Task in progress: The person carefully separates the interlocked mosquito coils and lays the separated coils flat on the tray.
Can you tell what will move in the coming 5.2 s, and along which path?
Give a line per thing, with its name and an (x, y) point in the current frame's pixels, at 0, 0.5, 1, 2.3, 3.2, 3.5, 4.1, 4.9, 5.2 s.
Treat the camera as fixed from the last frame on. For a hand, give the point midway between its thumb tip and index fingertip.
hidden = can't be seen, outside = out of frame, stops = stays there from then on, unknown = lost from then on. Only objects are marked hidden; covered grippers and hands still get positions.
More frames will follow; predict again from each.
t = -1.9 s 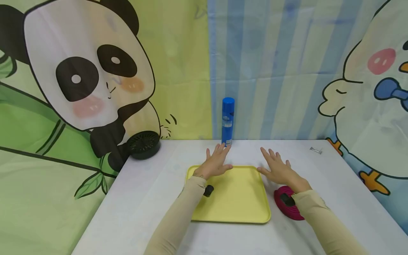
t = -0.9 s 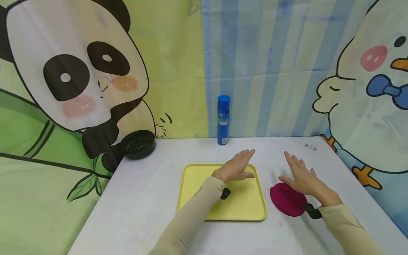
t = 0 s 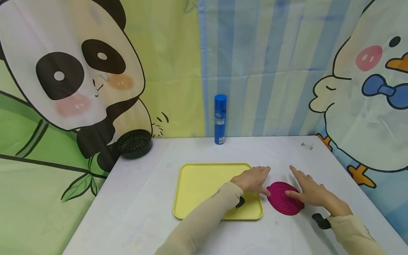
magenta mosquito coil: (285, 198) (285, 198) (285, 198) (284, 197) (283, 196) (283, 196) (284, 192) (284, 184) (283, 180)
magenta mosquito coil: (285, 198) (285, 198) (285, 198) (284, 197) (283, 196) (283, 196) (284, 192) (284, 184) (283, 180)
left hand: (270, 183) (274, 188) (277, 191) (277, 198) (279, 199) (279, 198) (279, 191) (274, 176) (271, 174)
right hand: (287, 181) (288, 189) (286, 198) (287, 199) (287, 199) (287, 199) (289, 193) (295, 179) (296, 176)

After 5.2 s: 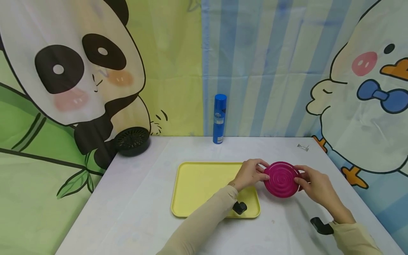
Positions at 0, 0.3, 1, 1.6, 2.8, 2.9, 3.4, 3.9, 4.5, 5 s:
magenta mosquito coil: (282, 179) (279, 174) (269, 166) (272, 166) (270, 166) (269, 166) (270, 168) (271, 169) (268, 170) (267, 172)
magenta mosquito coil: (282, 179) (279, 174) (269, 166) (272, 166) (271, 166) (270, 166) (271, 168) (271, 169) (269, 170) (268, 172)
left hand: (269, 173) (265, 169) (255, 163) (257, 165) (254, 161) (253, 161) (255, 163) stops
right hand: (294, 176) (292, 172) (282, 164) (287, 163) (287, 162) (287, 162) (285, 162) (285, 164) (285, 165) (281, 166)

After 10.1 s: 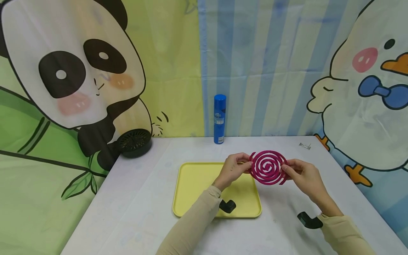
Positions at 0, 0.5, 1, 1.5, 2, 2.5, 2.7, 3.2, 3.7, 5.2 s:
magenta mosquito coil: (266, 167) (263, 165) (256, 163) (247, 162) (239, 161) (230, 160) (227, 160) (219, 161) (213, 162) (203, 173)
magenta mosquito coil: (270, 168) (271, 165) (273, 164) (270, 162) (265, 161) (258, 161) (256, 161) (251, 162) (248, 163) (242, 165)
left hand: (252, 163) (249, 161) (243, 160) (234, 159) (227, 159) (218, 159) (215, 159) (207, 159) (202, 159) (193, 168)
right hand: (281, 166) (284, 165) (286, 165) (282, 163) (276, 162) (270, 161) (267, 162) (262, 162) (258, 163) (253, 165)

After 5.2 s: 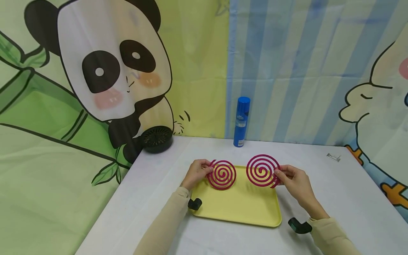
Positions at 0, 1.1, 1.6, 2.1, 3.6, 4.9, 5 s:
magenta mosquito coil: (222, 174) (219, 180) (219, 182) stops
magenta mosquito coil: (263, 171) (262, 173) (262, 174) (262, 175) (255, 178) (252, 184) (251, 185)
left hand: (211, 169) (209, 171) (208, 173) (205, 173) (231, 176) (237, 182) (237, 183)
right hand: (275, 171) (273, 174) (274, 174) (273, 175) (266, 177) (262, 183) (262, 184)

